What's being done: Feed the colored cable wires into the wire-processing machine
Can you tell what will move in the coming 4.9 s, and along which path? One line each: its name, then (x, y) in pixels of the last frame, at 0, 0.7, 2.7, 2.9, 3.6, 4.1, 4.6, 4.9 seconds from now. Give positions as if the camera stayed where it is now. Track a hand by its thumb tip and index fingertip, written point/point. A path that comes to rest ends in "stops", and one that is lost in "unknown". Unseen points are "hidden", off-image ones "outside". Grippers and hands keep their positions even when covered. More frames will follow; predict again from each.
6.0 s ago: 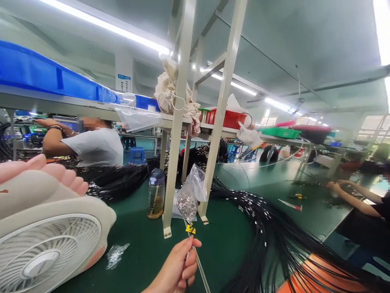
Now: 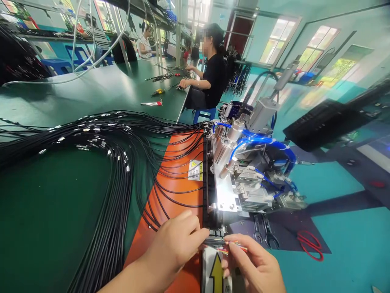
black cable with colored wire ends: hidden (197, 215) (208, 239) (209, 242) (213, 243) (214, 230) stops
small bunch of black cables: (210, 241) (163, 253) (161, 244) (161, 243) (166, 241) (156, 236) (158, 233) (159, 232)
left hand: (205, 234)/(206, 240) (213, 265)/(225, 255) (221, 238)/(222, 245) (221, 241)/(227, 249) (219, 240)/(223, 251) (210, 229)/(208, 238) (207, 230)/(227, 229) (214, 230)/(228, 227)

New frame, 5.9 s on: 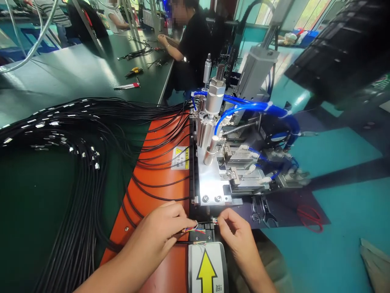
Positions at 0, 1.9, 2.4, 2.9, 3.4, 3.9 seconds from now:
black cable with colored wire ends: (198, 224) (162, 208) stops
black cable with colored wire ends: hidden (182, 246) (182, 239) (182, 233) (186, 240) (187, 241)
small bunch of black cables: (117, 247) (112, 249) (113, 255) (114, 261) (117, 261) (118, 260)
left hand: (180, 223)/(198, 230) (181, 245)/(185, 251) unknown
right hand: (219, 221)/(221, 230) (209, 254)/(199, 258) unknown

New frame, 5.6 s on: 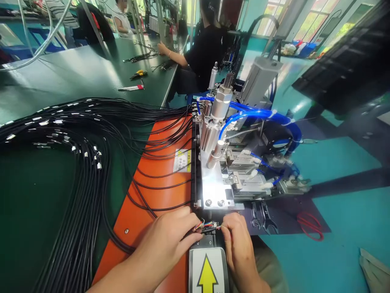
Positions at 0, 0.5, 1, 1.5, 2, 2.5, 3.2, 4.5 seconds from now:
black cable with colored wire ends: (204, 230) (203, 230) (205, 228) (198, 227) (197, 226) (186, 217) (162, 205) (162, 205)
black cable with colored wire ends: hidden hidden hidden hidden hidden hidden (202, 240) (194, 241)
small bunch of black cables: (127, 249) (123, 245) (115, 243) (114, 245) (113, 244) (116, 249) (131, 244) (131, 251)
left hand: (198, 231)/(196, 239) (199, 229)/(213, 226) (198, 227)/(218, 228) (187, 227)/(191, 235) (188, 226)/(183, 240) (190, 221)/(197, 219) (208, 238)/(213, 250) (208, 240)/(207, 254)
right hand: (225, 227)/(220, 234) (224, 224)/(221, 234) (222, 225)/(220, 234) (218, 222)/(223, 236) (216, 222)/(221, 234) (232, 229)/(229, 240) (218, 243)/(213, 252) (217, 239)/(208, 227)

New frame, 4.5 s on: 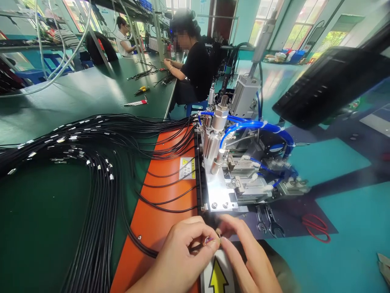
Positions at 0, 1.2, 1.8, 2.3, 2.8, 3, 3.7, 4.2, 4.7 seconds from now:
black cable with colored wire ends: (204, 242) (207, 233) (211, 230) (213, 230) (213, 229) (214, 230) (207, 229) (194, 224) (167, 220)
small bunch of black cables: (149, 252) (150, 247) (138, 248) (139, 247) (135, 248) (129, 258) hidden hidden hidden
left hand: (217, 240)/(218, 253) (216, 230)/(219, 240) (204, 230)/(209, 234) (201, 231)/(222, 228) (202, 233)/(225, 231) (205, 229)/(206, 229) (193, 229)/(193, 241) (193, 229)/(197, 229) (210, 240)/(206, 270)
right hand: (225, 239)/(217, 228) (233, 235)/(226, 245) (231, 231)/(227, 237) (229, 225)/(228, 236) (228, 225)/(231, 237) (226, 225)/(231, 237) (223, 224)/(230, 237) (232, 237)/(232, 248) (224, 242)/(220, 256)

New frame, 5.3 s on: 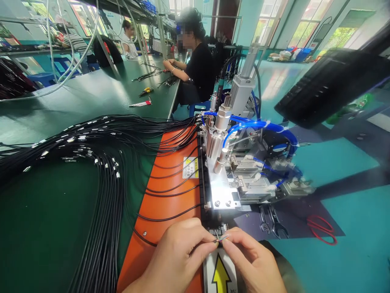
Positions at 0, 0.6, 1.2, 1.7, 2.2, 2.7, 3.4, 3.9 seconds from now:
black cable with colored wire ends: (210, 241) (212, 242) (208, 239) (208, 242) (210, 238) (216, 229) stops
left hand: (212, 241)/(218, 251) (212, 239)/(216, 253) (216, 240)/(223, 247) (216, 239)/(216, 256) (215, 236)/(220, 246) (205, 231)/(216, 235) (200, 229)/(224, 227) (204, 229)/(227, 226)

